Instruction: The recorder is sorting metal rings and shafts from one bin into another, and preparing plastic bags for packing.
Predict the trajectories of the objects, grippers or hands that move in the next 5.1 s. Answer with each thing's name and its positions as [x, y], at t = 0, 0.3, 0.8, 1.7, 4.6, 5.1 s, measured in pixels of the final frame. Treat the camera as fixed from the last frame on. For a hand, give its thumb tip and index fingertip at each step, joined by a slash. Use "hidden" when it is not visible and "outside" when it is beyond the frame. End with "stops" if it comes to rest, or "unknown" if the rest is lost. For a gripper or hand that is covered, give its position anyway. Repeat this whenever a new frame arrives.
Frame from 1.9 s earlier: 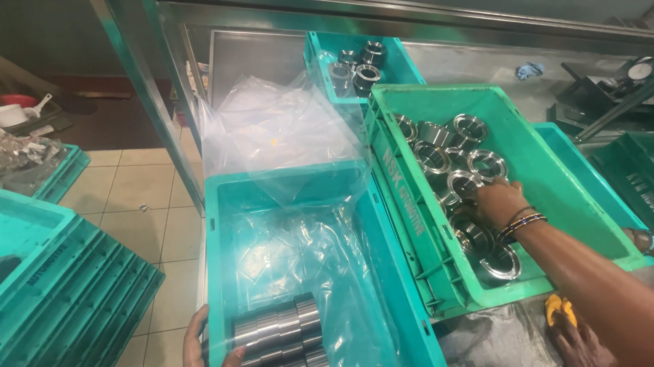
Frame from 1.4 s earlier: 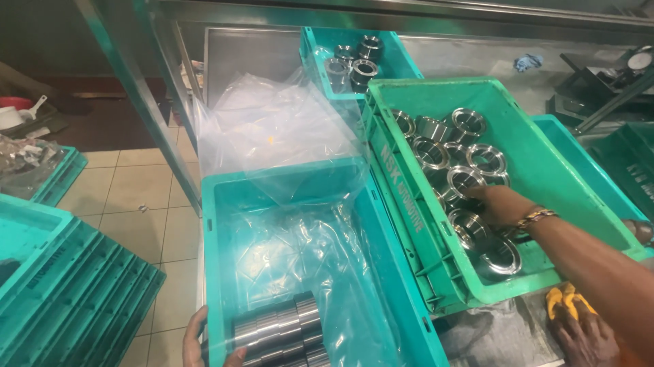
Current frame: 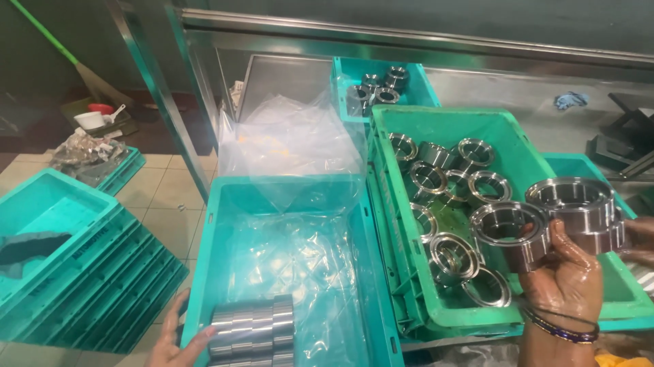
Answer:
bunch of shiny steel rings: [547, 224] [539, 221] [530, 241] [349, 335] hidden hidden
left hand: [211, 330]/[186, 295] [214, 327]/[189, 292] [241, 317]/[221, 275] [263, 325]/[242, 280] unknown
right hand: [558, 222]/[560, 208] [551, 219]/[553, 205] [532, 258]/[535, 232] [357, 329]/[361, 314] [470, 268]/[460, 224] [474, 238]/[476, 211]

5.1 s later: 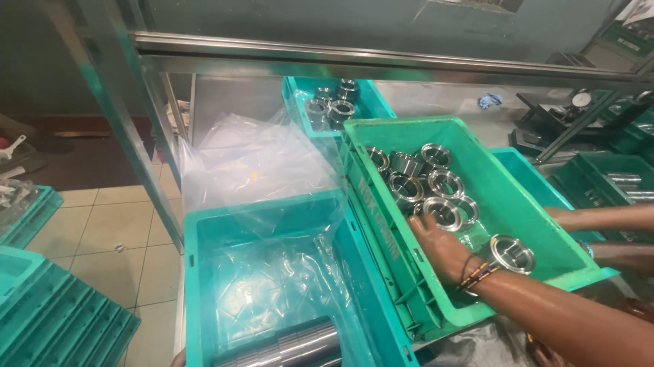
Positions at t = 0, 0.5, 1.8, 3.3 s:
bunch of shiny steel rings: [434, 232] [437, 204] [453, 216] [464, 274]
right hand: [419, 244]/[414, 217] [415, 223]/[428, 181] [449, 224]/[449, 207] [480, 287]/[469, 263]

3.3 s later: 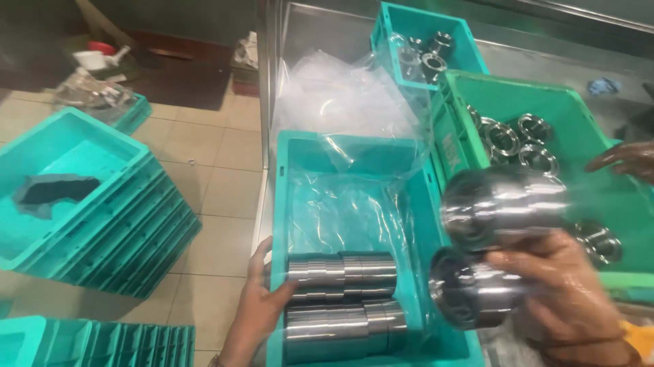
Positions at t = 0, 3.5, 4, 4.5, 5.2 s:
bunch of shiny steel rings: hidden [510, 185] [508, 190] [518, 193] [597, 175]
right hand: [509, 258]/[504, 234] [523, 192]/[506, 167] [517, 198]/[509, 184] [535, 203]/[522, 190] [606, 173]/[617, 152]

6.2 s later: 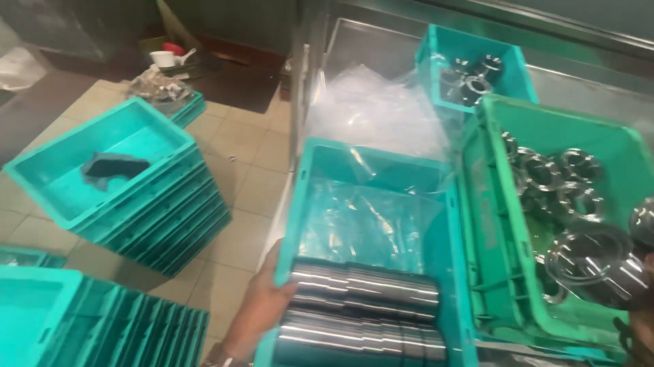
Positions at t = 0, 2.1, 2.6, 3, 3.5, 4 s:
bunch of shiny steel rings: hidden [490, 174] [494, 184] [495, 182] [495, 184] [535, 211]

